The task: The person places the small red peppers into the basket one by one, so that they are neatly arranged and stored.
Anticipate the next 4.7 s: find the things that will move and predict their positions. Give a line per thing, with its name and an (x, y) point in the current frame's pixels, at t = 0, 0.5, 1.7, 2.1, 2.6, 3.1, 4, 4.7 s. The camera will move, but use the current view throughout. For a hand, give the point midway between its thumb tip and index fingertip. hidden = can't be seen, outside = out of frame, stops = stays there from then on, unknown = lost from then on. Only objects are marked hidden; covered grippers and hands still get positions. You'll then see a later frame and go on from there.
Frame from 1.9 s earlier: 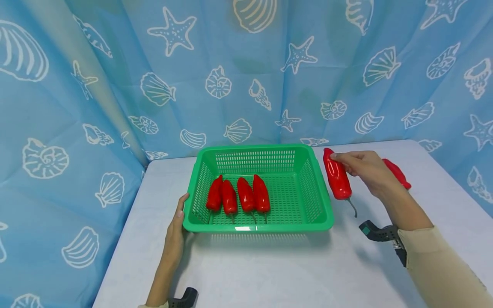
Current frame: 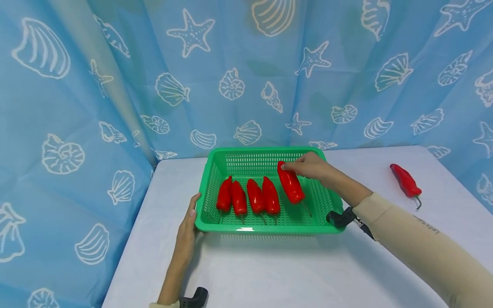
small red pepper: (290, 184) (289, 187) (285, 198) (285, 197) (293, 195) stops
right hand: (288, 172) (291, 175) (287, 185) (286, 181) (296, 161) (326, 151) (350, 147) (363, 147)

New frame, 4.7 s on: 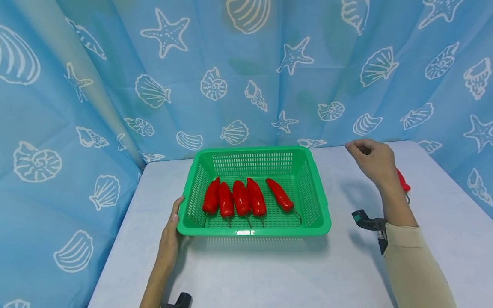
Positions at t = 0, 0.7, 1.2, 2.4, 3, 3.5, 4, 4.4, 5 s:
right hand: (349, 145) (357, 146) (364, 148) (374, 151) (376, 152) (377, 153) (380, 156) (381, 158) (385, 160)

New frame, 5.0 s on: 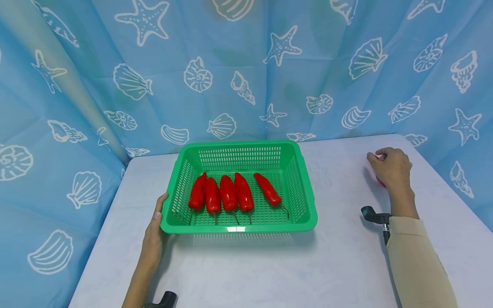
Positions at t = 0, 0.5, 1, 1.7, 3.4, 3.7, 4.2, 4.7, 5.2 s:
small red pepper: (382, 178) (382, 178) (383, 168) (375, 166) (369, 181) (365, 179) (364, 180) (358, 178) (345, 174)
right hand: (372, 154) (374, 157) (375, 161) (370, 165) (367, 168) (366, 165) (363, 164) (358, 159) (349, 154)

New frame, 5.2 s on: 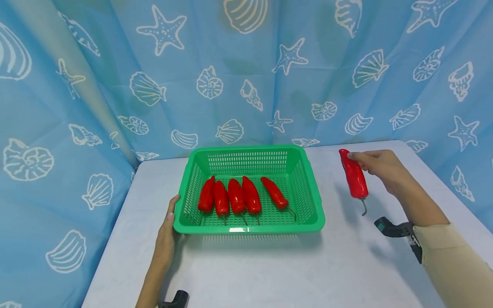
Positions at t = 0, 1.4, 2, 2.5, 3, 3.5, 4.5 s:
small red pepper: (354, 175) (310, 172) (294, 181) (285, 186) (286, 191) (281, 195) (280, 197)
right hand: (353, 158) (304, 155) (291, 168) (285, 173) (284, 177) (280, 179) (285, 178)

